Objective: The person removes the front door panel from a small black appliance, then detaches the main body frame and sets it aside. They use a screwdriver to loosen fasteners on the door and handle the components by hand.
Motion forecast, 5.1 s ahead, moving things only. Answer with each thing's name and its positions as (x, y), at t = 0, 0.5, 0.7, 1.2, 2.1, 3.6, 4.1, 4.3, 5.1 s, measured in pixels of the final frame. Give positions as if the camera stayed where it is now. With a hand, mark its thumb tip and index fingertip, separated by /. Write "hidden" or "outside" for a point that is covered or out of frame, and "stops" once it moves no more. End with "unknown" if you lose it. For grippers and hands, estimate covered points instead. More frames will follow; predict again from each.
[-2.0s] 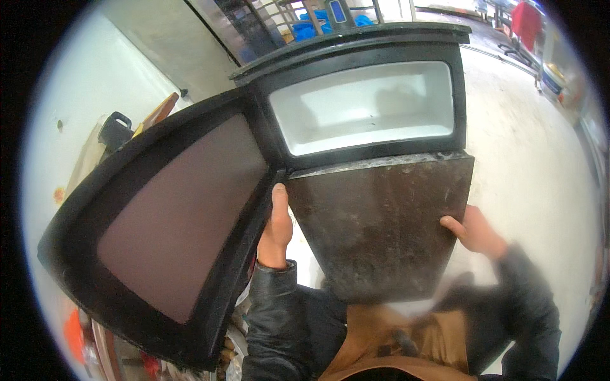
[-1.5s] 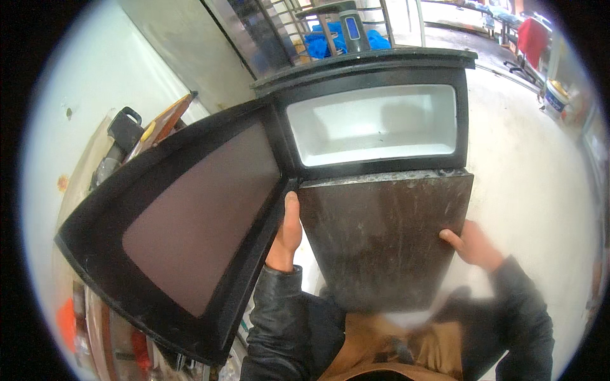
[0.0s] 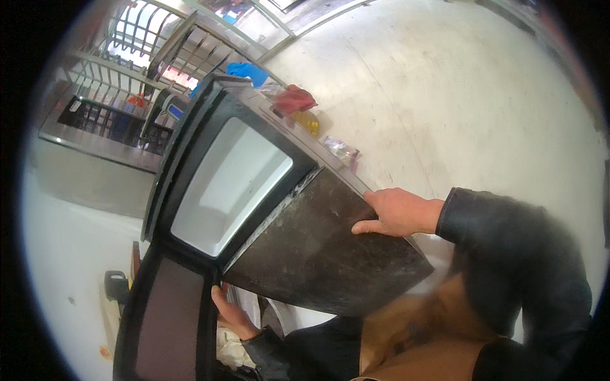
black water dispenser cabinet: (281, 205) (278, 202) (275, 203) (267, 204) (268, 202) (272, 204) (269, 213) (272, 208) (262, 204)
left hand: (213, 290)/(214, 282) (202, 297)/(206, 288) (204, 298)/(209, 291) (198, 301)/(203, 292) (200, 299)/(203, 290) (209, 299)/(209, 289) (217, 296)/(214, 287) (220, 292)/(219, 285) (245, 290)/(242, 284)
right hand: (354, 231)/(373, 206) (359, 238)/(370, 216) (361, 240)/(372, 217) (360, 240)/(370, 219) (362, 242)/(368, 217) (385, 238)/(375, 216) (392, 239)/(381, 212) (394, 239)/(386, 210) (386, 209)/(373, 190)

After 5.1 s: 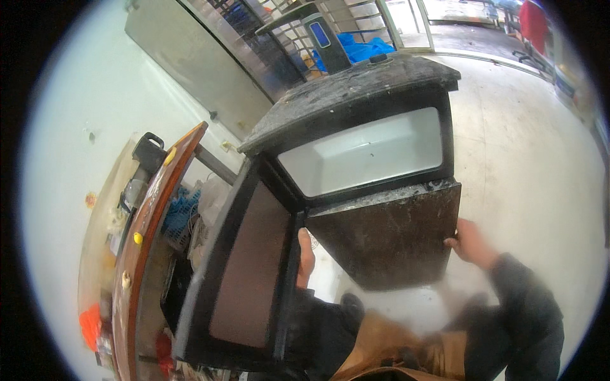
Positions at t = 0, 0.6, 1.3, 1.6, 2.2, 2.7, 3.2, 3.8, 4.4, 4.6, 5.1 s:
black water dispenser cabinet: (362, 171) (379, 154) (382, 142) (383, 144) (399, 167) (403, 176) (411, 157) (417, 157) (413, 163) (410, 189) (402, 211)
left hand: (301, 233)/(295, 225) (342, 229)/(319, 217) (335, 220)/(313, 208) (345, 225)/(328, 213) (425, 320)/(438, 293) (375, 294)/(361, 290) (437, 277)/(433, 257) (366, 218)/(344, 216) (357, 224)/(351, 221) (348, 231)/(337, 230) (348, 236)/(337, 235)
right hand: (448, 243)/(448, 223) (447, 224)/(453, 216) (475, 201)/(479, 188) (453, 209)/(464, 181) (497, 172)/(491, 164) (470, 205)/(479, 182) (485, 185)/(485, 176) (452, 234)/(463, 221) (466, 235)/(470, 227) (474, 231)/(477, 219) (464, 229)/(477, 225)

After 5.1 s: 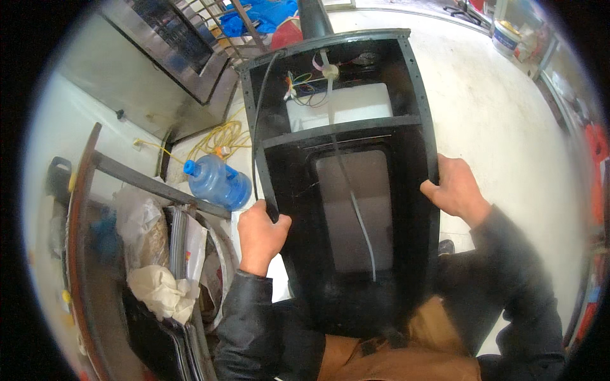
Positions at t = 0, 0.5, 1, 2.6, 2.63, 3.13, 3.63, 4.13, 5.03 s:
black water dispenser cabinet: (345, 171) (343, 170) (343, 163) (346, 150) stops
right hand: (426, 180)/(439, 174) (431, 186)/(440, 180) (429, 191)/(438, 184) (433, 192)/(439, 181) (433, 192)/(439, 181) (436, 192)/(439, 181) (431, 190)/(439, 182) stops

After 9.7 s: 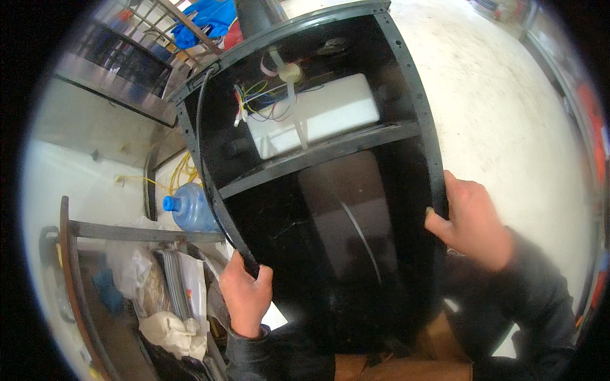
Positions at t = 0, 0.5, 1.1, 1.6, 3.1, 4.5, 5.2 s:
left hand: (261, 266)/(252, 261) (262, 267)/(254, 260) (263, 268)/(255, 261) (263, 267)/(254, 262) (263, 267)/(253, 264) (259, 269)/(248, 269) (265, 287)/(248, 286)
right hand: (428, 211)/(441, 193) (427, 210)/(442, 192) (427, 208)/(442, 191) (426, 210)/(441, 191) (427, 208)/(441, 191) (428, 212)/(443, 194) (441, 228)/(459, 210)

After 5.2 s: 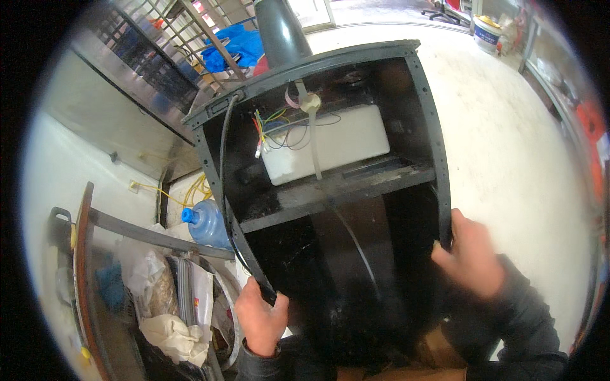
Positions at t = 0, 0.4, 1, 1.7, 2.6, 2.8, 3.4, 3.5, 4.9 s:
black water dispenser cabinet: (335, 205) (335, 210) (364, 232) (369, 252) (348, 230) (351, 227) (334, 228) (334, 227) (320, 231)
left hand: (279, 295)/(263, 292) (278, 297)/(263, 291) (287, 273)/(272, 268) (286, 275)/(273, 266) (280, 273)/(266, 267) (282, 276)/(269, 272) (273, 301)/(258, 298) (272, 300)/(257, 297) (269, 292)/(256, 287)
right hand: (434, 245)/(449, 229) (437, 251)/(452, 234) (451, 232)/(465, 223) (458, 233)/(470, 223) (438, 228)/(452, 219) (443, 234)/(458, 224) (445, 252)/(462, 239) (442, 251)/(460, 237) (412, 208)/(423, 196)

